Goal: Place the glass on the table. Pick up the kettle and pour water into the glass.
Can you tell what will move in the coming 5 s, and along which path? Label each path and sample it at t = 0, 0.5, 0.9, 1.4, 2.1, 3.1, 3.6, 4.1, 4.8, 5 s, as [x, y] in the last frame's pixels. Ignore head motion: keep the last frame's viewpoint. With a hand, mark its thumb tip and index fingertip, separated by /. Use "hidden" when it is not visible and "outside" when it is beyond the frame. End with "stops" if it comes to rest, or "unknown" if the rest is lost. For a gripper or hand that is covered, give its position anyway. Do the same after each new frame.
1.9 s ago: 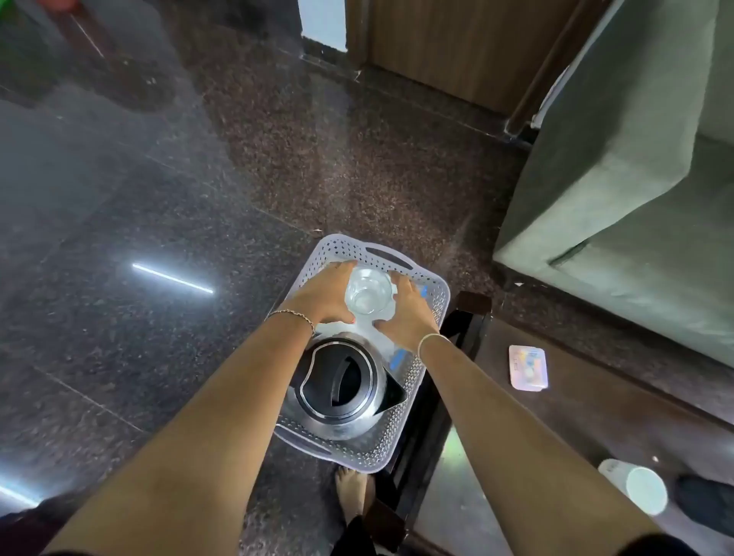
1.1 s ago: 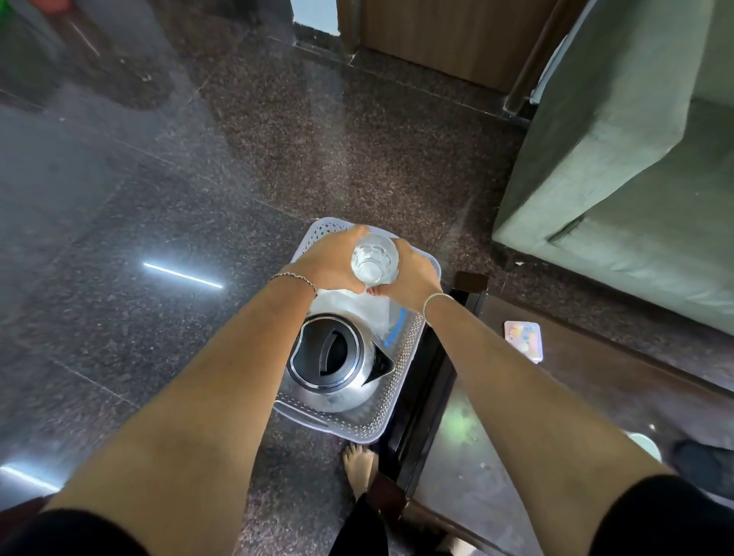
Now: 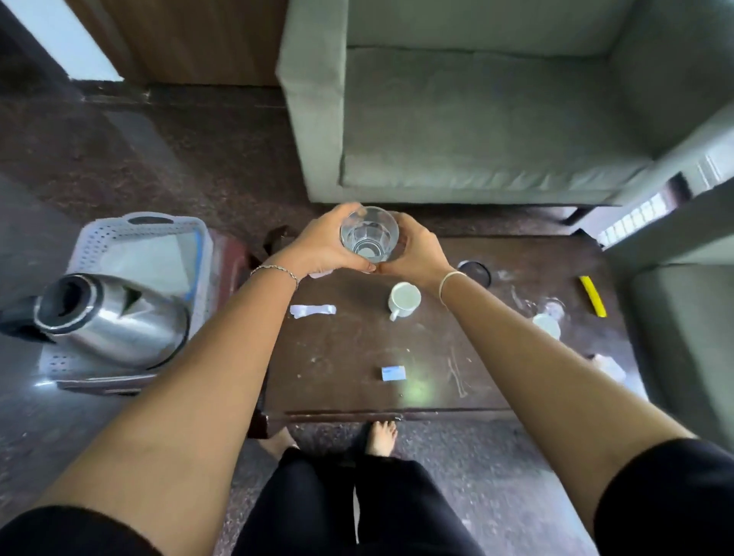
clear drinking glass: [369, 235] [460, 314] [471, 344] stops
left hand: [375, 271]/[367, 215] [460, 342]/[470, 293] [473, 364]/[481, 321] [471, 364]/[481, 328] [472, 365]/[470, 318] [213, 329]/[206, 288] [12, 324]/[22, 306] [22, 289]/[40, 303] [32, 291]/[22, 320] [35, 290]/[27, 323]
right hand: [362, 268]/[379, 219] [452, 339]/[477, 301] [465, 357]/[491, 334] [464, 361]/[488, 344] [466, 368]/[504, 334] [226, 350]/[262, 294] [56, 344]/[76, 284] [36, 327]/[68, 268] [32, 322]/[60, 269] [30, 322]/[70, 269]

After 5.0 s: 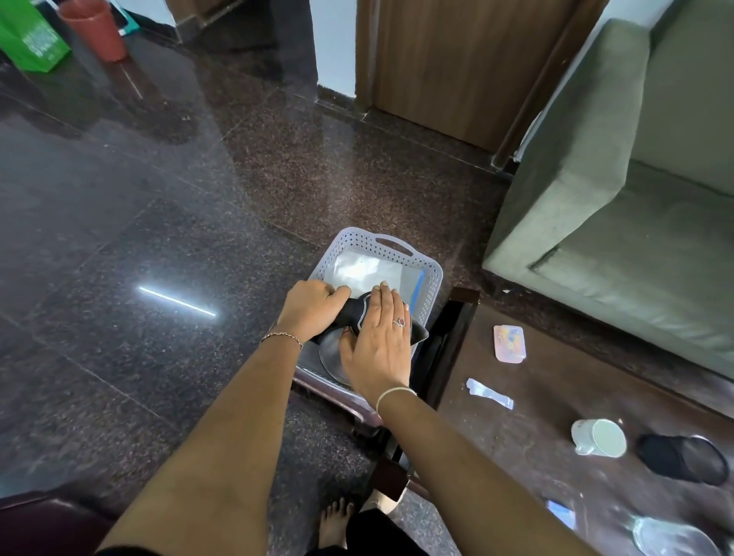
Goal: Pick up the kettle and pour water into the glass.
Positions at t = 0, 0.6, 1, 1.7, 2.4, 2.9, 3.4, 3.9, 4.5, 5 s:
steel kettle with black handle: [353, 336] [395, 353] [502, 426] outside outside outside outside outside stops
left hand: [342, 291]/[323, 315] [377, 292]/[355, 327] [501, 355]/[472, 387] outside outside outside outside/[700, 545] outside/[699, 538] outside/[697, 534] outside/[697, 532]
right hand: [351, 328]/[379, 288] [390, 348]/[433, 297] [497, 429]/[574, 379] outside outside outside outside outside outside outside

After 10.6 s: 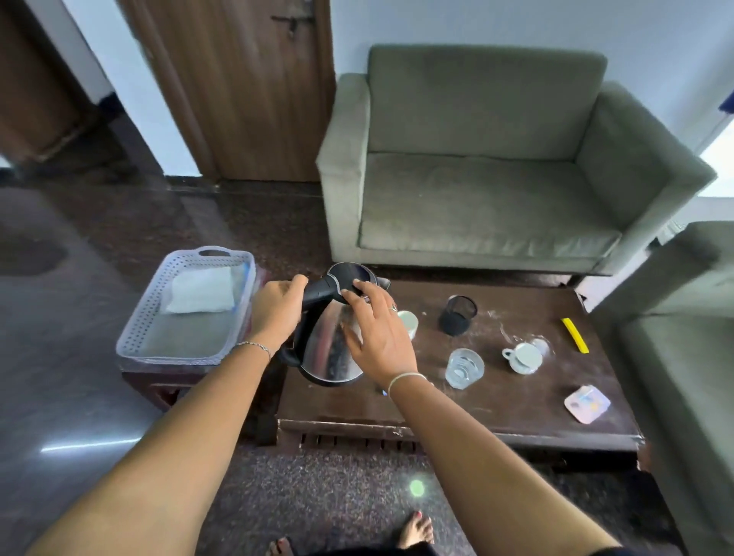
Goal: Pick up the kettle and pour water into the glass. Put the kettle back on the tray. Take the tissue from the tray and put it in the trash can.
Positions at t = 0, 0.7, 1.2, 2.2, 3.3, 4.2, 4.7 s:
steel kettle with black handle: [337, 327] [164, 321] [157, 298] [172, 310] stops
left hand: [303, 276]/[305, 304] [84, 279]/[92, 309] [90, 260]/[82, 285] [132, 277]/[124, 285] [140, 274]/[139, 282] [232, 280]/[243, 276] [244, 290]/[248, 287]
right hand: [349, 328]/[349, 295] [213, 285]/[220, 286] [204, 257]/[199, 257] [216, 282]/[215, 290] [207, 279]/[201, 292] [248, 277]/[254, 273] [247, 281]/[251, 273]

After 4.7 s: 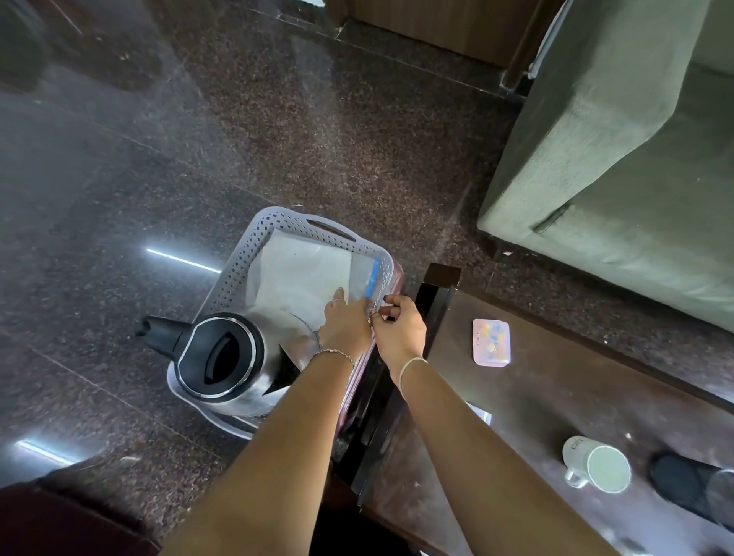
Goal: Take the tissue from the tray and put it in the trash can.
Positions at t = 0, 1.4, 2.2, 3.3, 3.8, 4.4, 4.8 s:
clear zip bag with blue seal: [312, 276] [298, 270] [327, 257] [374, 374] [316, 448] [382, 493] [392, 495]
white folded tissues: [305, 275] [290, 269] [321, 254] [374, 375] [315, 439] [378, 482] [388, 482]
left hand: [363, 315]/[368, 300] [315, 292]/[324, 278] [319, 261]/[325, 247] [316, 405]/[337, 257] outside/[296, 357] outside/[364, 434] outside/[398, 465]
right hand: [374, 313]/[383, 298] [365, 296]/[365, 269] [366, 281]/[373, 262] [413, 381]/[394, 333] [345, 522]/[408, 431] outside/[448, 544] outside/[452, 463]

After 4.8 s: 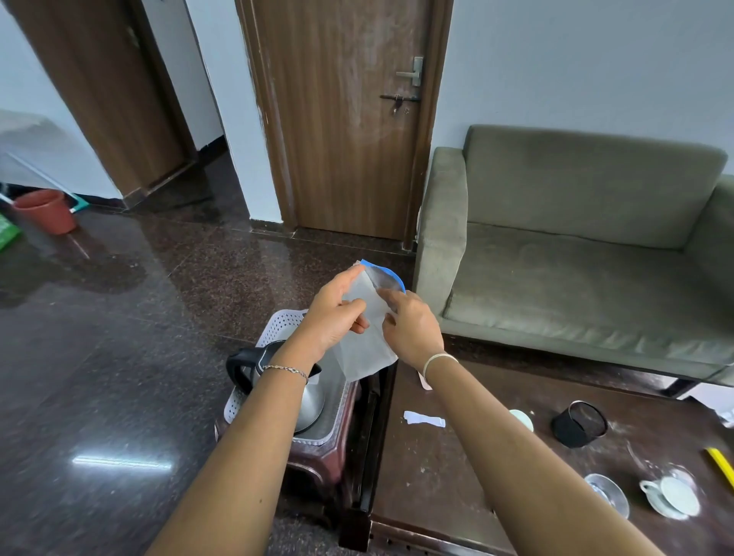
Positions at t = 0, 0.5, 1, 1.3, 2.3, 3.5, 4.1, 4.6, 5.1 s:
clear zip bag with blue seal: [369, 321] [375, 320] [383, 325] [379, 334] [349, 333] [301, 312] [301, 322] stops
white folded tissues: [368, 327] [373, 325] [372, 305] [366, 299] [401, 295] [365, 307] [371, 322] [374, 327] [371, 319]
left hand: [355, 308]/[362, 265] [359, 310]/[360, 266] [361, 313]/[358, 274] [363, 317]/[366, 293] [343, 307]/[345, 272] [286, 302]/[307, 288] [309, 331]/[317, 329] [325, 326]/[339, 325] [344, 298]/[347, 315]
right hand: [392, 316]/[378, 289] [384, 298]/[388, 300] [382, 300]/[389, 300] [377, 302]/[383, 307] [419, 298]/[417, 292] [373, 311]/[379, 308] [381, 328]/[387, 322] [383, 332]/[391, 326] [382, 325]/[386, 320]

